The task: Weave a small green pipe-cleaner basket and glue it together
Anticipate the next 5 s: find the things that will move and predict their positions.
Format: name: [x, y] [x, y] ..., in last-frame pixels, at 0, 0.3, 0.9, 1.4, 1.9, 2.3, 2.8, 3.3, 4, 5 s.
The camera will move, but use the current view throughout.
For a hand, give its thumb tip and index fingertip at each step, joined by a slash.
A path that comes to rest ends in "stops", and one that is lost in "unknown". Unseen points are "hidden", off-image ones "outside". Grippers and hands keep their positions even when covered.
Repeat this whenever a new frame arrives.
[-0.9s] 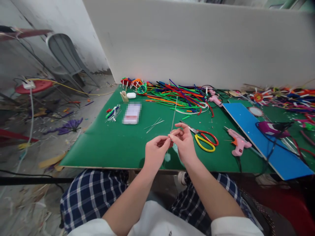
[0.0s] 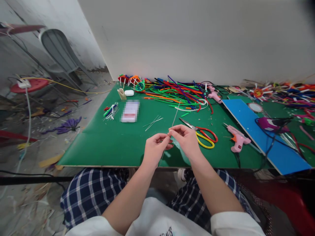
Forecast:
long thin white wires: [170, 134] [168, 135] [167, 137] [163, 147] [162, 150] [164, 138] [164, 136] [160, 137] [155, 137] [157, 138]
left hand: [172, 136]/[171, 137] [170, 136]/[170, 138] [169, 138]/[166, 141] [167, 139]/[164, 141] [167, 138]/[164, 142] [167, 139]/[168, 141] [162, 140]/[162, 138] [160, 141]/[160, 138] [152, 135]/[150, 129] [157, 138]/[146, 122]
right hand: [171, 131]/[170, 130] [170, 132]/[169, 131] [169, 134]/[167, 134] [167, 138]/[162, 138] [166, 143]/[160, 143] [168, 136]/[165, 137] [166, 135]/[164, 136] [163, 140]/[160, 140] [163, 138]/[158, 139] [160, 149]/[158, 152]

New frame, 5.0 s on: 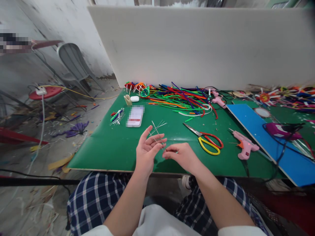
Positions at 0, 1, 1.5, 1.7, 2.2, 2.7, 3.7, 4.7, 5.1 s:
long thin white wires: [161, 143] [159, 144] [159, 144] [161, 143] [161, 143] [164, 143] [168, 141] [166, 151] [165, 149]
left hand: [161, 143]/[152, 127] [159, 142]/[156, 132] [158, 141]/[156, 133] [158, 140]/[157, 133] [159, 140]/[159, 136] [164, 142]/[164, 138] [166, 150]/[170, 148] [164, 144]/[165, 138] [164, 143]/[166, 138]
right hand: [164, 154]/[162, 157] [162, 154]/[164, 159] [161, 155]/[163, 159] [162, 153]/[164, 158] [165, 149]/[165, 150] [165, 146]/[165, 147] [169, 142]/[173, 146] [166, 149]/[167, 150] [164, 147]/[165, 150]

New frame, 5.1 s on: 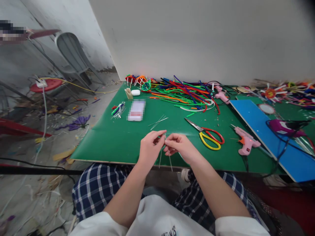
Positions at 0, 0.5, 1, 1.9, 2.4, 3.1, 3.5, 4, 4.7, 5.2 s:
long thin white wires: [166, 143] [167, 145] [168, 145] [170, 143] [170, 142] [169, 143] [171, 142] [179, 129] [173, 125] [136, 100]
left hand: [165, 137]/[168, 132] [164, 136]/[166, 134] [163, 136]/[165, 135] [165, 140]/[169, 137] [164, 139]/[168, 137] [164, 141]/[168, 139] [166, 142]/[171, 140] [133, 106]/[135, 103] [129, 103]/[132, 98] [109, 103]/[111, 96]
right hand: [165, 141]/[166, 143] [165, 142]/[167, 144] [165, 142]/[167, 144] [168, 137]/[169, 142] [169, 136]/[169, 141] [170, 139]/[170, 142] [172, 138]/[172, 140] [181, 127]/[181, 131] [173, 123]/[174, 127] [136, 97]/[139, 101]

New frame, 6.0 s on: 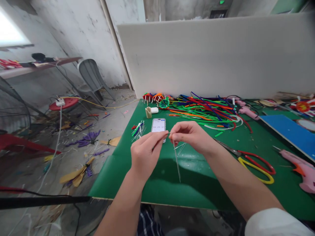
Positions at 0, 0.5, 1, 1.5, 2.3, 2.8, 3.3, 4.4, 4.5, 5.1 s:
long thin white wires: [172, 138] [174, 146] [175, 148] [186, 151] [187, 152] [196, 157] [198, 159] [199, 161] stops
left hand: [164, 138]/[168, 135] [176, 149]/[177, 141] [175, 152]/[181, 151] [192, 155]/[196, 156] [190, 152]/[194, 153] [199, 158]/[203, 156] [203, 168]/[205, 163] [202, 162]/[208, 162] [202, 163]/[209, 163] [203, 162]/[210, 160]
right hand: [172, 137]/[172, 138] [172, 137]/[172, 139] [174, 145]/[170, 138] [187, 148]/[181, 144] [185, 145]/[181, 142] [195, 150]/[190, 147] [197, 156]/[193, 152] [199, 154]/[195, 150] [200, 155]/[196, 150] [205, 156]/[198, 145]

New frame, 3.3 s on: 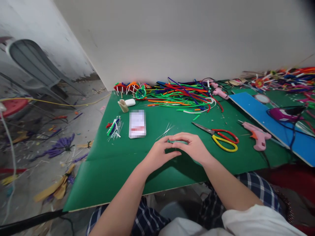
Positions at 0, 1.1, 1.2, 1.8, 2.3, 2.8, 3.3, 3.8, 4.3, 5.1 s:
left hand: [181, 154]/[183, 149] [177, 149]/[183, 148] [178, 151]/[184, 149] [177, 151]/[184, 147] [176, 150]/[183, 149] [177, 156]/[180, 159] [175, 149]/[174, 158] [174, 146]/[174, 154] [173, 147]/[172, 153] [172, 146]/[171, 152]
right hand: [173, 145]/[170, 141] [174, 142]/[170, 139] [175, 143]/[171, 140] [179, 144]/[171, 135] [176, 145]/[175, 143] [180, 148]/[179, 151] [178, 150]/[177, 153] [176, 148]/[176, 150] stops

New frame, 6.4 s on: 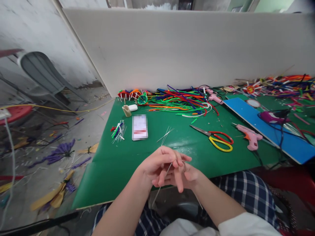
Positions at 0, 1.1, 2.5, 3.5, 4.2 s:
long thin white wires: [174, 162] [169, 159] [165, 152] [181, 159] [174, 153]
left hand: [177, 159]/[175, 165] [172, 148]/[174, 159] [169, 141]/[170, 149] [179, 147]/[178, 147] [178, 147]/[180, 147]
right hand: [188, 176]/[175, 183] [180, 159]/[181, 173] [176, 153]/[176, 162] [182, 155]/[177, 147] [181, 149]/[174, 146]

